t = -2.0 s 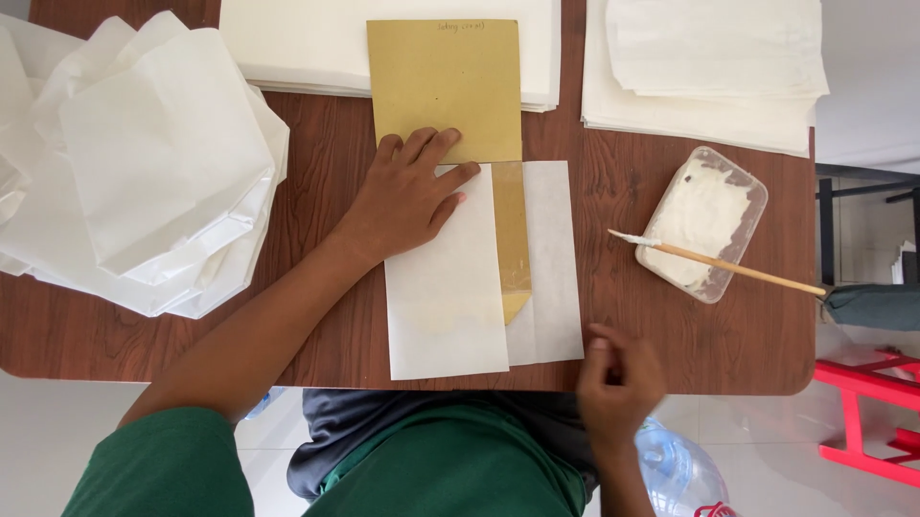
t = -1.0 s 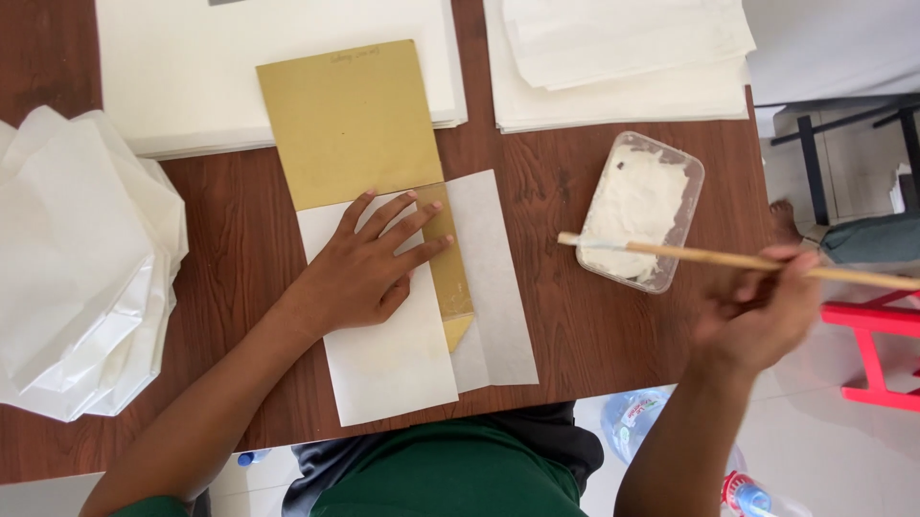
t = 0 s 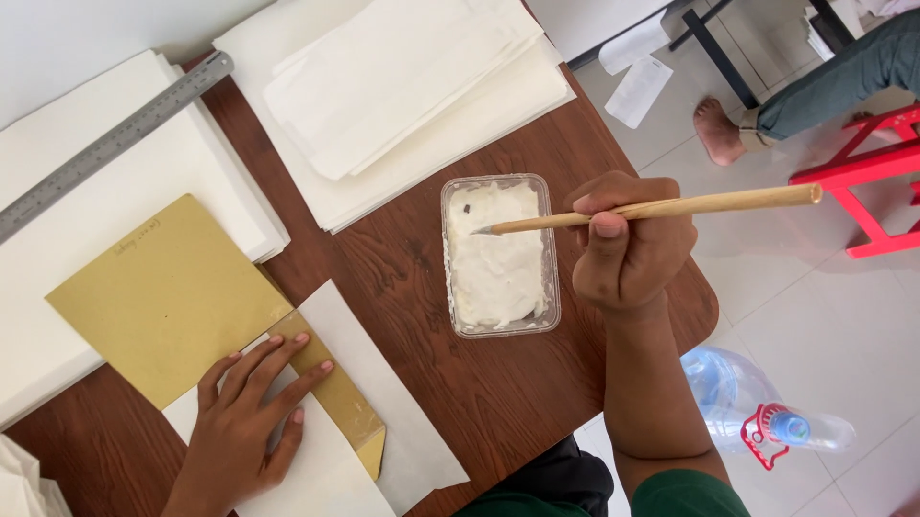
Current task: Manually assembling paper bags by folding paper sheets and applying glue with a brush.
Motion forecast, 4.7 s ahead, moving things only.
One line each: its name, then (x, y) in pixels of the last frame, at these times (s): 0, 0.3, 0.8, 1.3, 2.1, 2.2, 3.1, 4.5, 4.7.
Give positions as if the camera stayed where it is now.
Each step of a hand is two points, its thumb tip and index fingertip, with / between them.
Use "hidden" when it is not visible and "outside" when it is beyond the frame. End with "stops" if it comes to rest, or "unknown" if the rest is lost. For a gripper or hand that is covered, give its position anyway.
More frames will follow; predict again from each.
wooden-handled glue brush: (647, 210) (639, 212) (662, 220) (683, 193) (375, 371) (359, 430) outside outside outside
left hand: (295, 403)/(327, 365) (295, 402)/(327, 363) (294, 406)/(327, 361) (294, 410)/(306, 369) (298, 454)/(251, 367) (303, 462)/(247, 359) stops
right hand: (614, 210)/(594, 203) (614, 216)/(590, 216) (640, 224)/(609, 209) (678, 186)/(639, 184) (425, 343)/(440, 314) (393, 411)/(413, 368) (334, 496)/(370, 451) outside/(354, 471) outside/(378, 476)

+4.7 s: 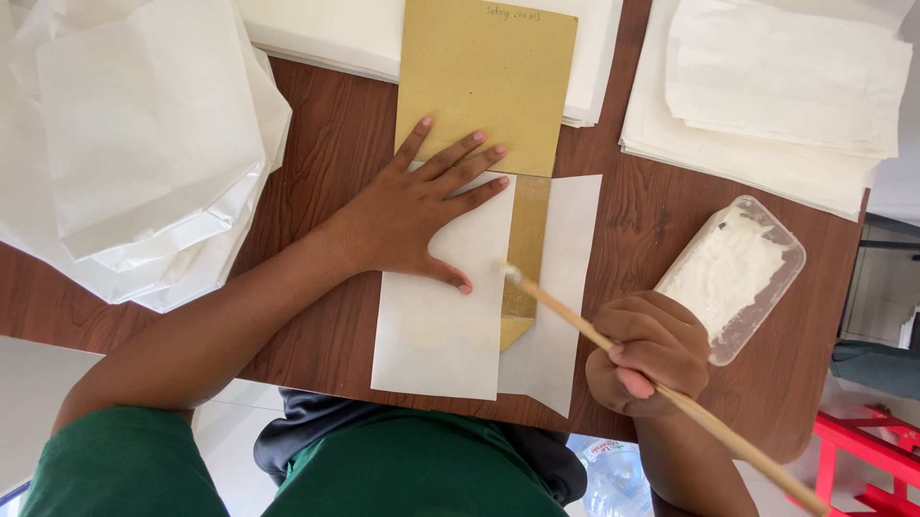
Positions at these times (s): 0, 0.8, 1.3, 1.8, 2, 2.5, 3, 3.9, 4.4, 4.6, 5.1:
wooden-handled glue brush: (654, 378) (894, 297) outside outside outside outside (841, 326) (689, 322) (606, 384) (654, 409) (655, 392)
left hand: (470, 295)/(509, 178) (477, 285)/(520, 174) (479, 289)/(534, 183) (477, 288)/(534, 184) (478, 287)/(534, 185) (476, 288)/(529, 181) (482, 284)/(522, 168) (474, 287)/(513, 172) stops
right hand: (628, 375)/(622, 355) outside outside outside outside outside (894, 362)/(857, 328) (690, 322)/(671, 314) (617, 421)/(623, 392) (662, 435)/(641, 401) (636, 400)/(622, 378)

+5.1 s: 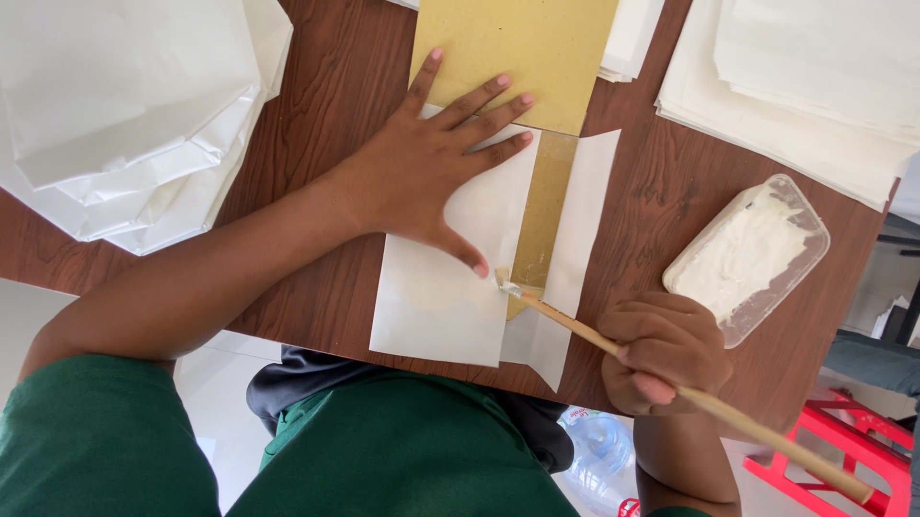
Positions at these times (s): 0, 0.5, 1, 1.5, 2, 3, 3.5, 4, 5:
wooden-handled glue brush: (676, 381) (676, 356) (683, 364) (724, 281) (651, 310) (730, 267) (703, 279) (660, 296) (678, 297)
left hand: (480, 280)/(534, 131) (474, 299)/(533, 128) stops
right hand: (659, 390)/(636, 362) (664, 353)/(639, 334) (675, 364)/(650, 338) (714, 280)/(676, 275) (647, 314)/(648, 292) (750, 260)/(711, 255) (693, 273)/(681, 254) (656, 306)/(649, 274) (681, 309)/(660, 278)

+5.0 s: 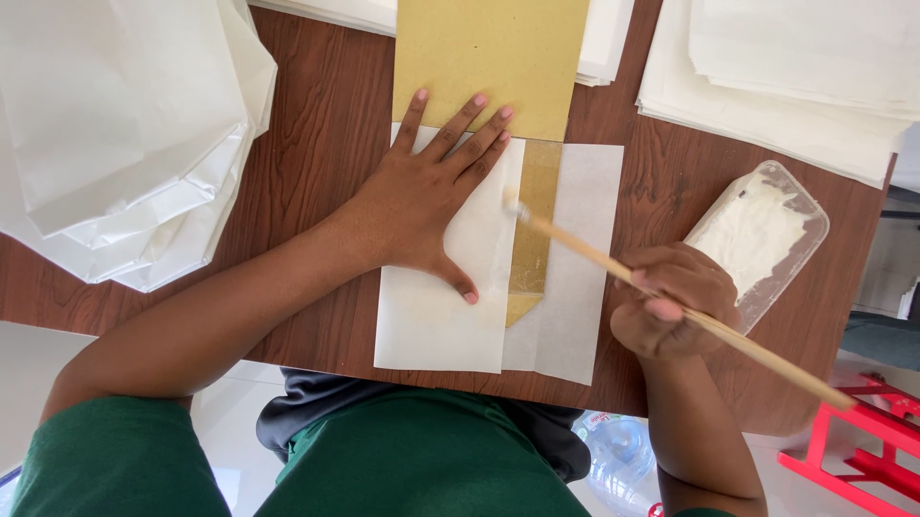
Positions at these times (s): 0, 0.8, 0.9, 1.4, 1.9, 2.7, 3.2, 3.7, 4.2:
wooden-handled glue brush: (668, 294) (713, 293) (726, 312) (659, 250) (702, 310) (712, 372) (645, 379) (828, 342) outside
left hand: (477, 310)/(510, 132) (478, 307)/(512, 132) (477, 308)/(512, 131) (479, 308)/(513, 131) (475, 307)/(510, 131) (479, 307)/(513, 132) (478, 306)/(514, 132) (483, 303)/(522, 134) (487, 239)/(518, 145)
right hand: (671, 306)/(650, 277) (716, 294)/(671, 290) (729, 313)/(689, 298) (657, 246)/(618, 265) (684, 305)/(660, 301) (710, 387)/(660, 372) (626, 384)/(600, 371) (898, 354)/(814, 335) outside

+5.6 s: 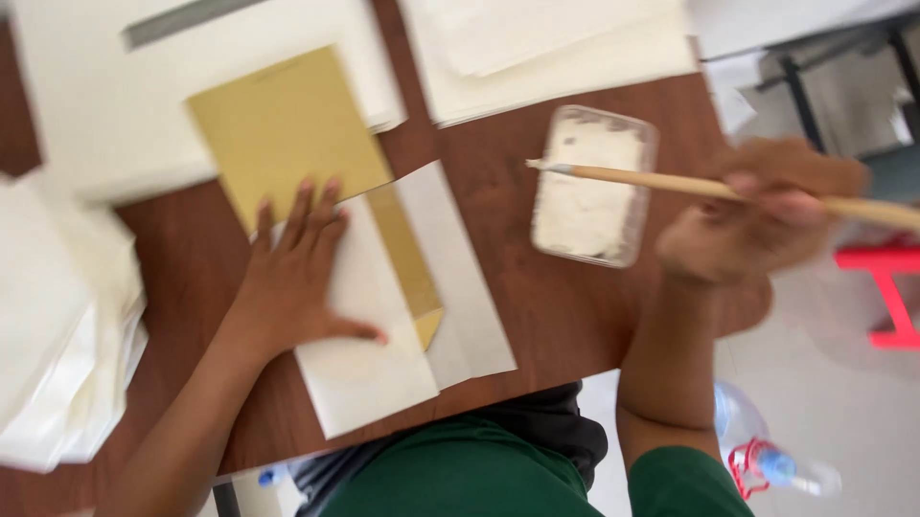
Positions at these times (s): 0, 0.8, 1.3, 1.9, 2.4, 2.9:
wooden-handled glue brush: (726, 191) (694, 201) (499, 368) (488, 386) (510, 355) (477, 334)
right hand: (768, 213)/(787, 197) (785, 173)/(774, 215) (523, 394)/(527, 365) (501, 406)/(521, 380) (540, 365)/(528, 343) (444, 350)/(468, 351)

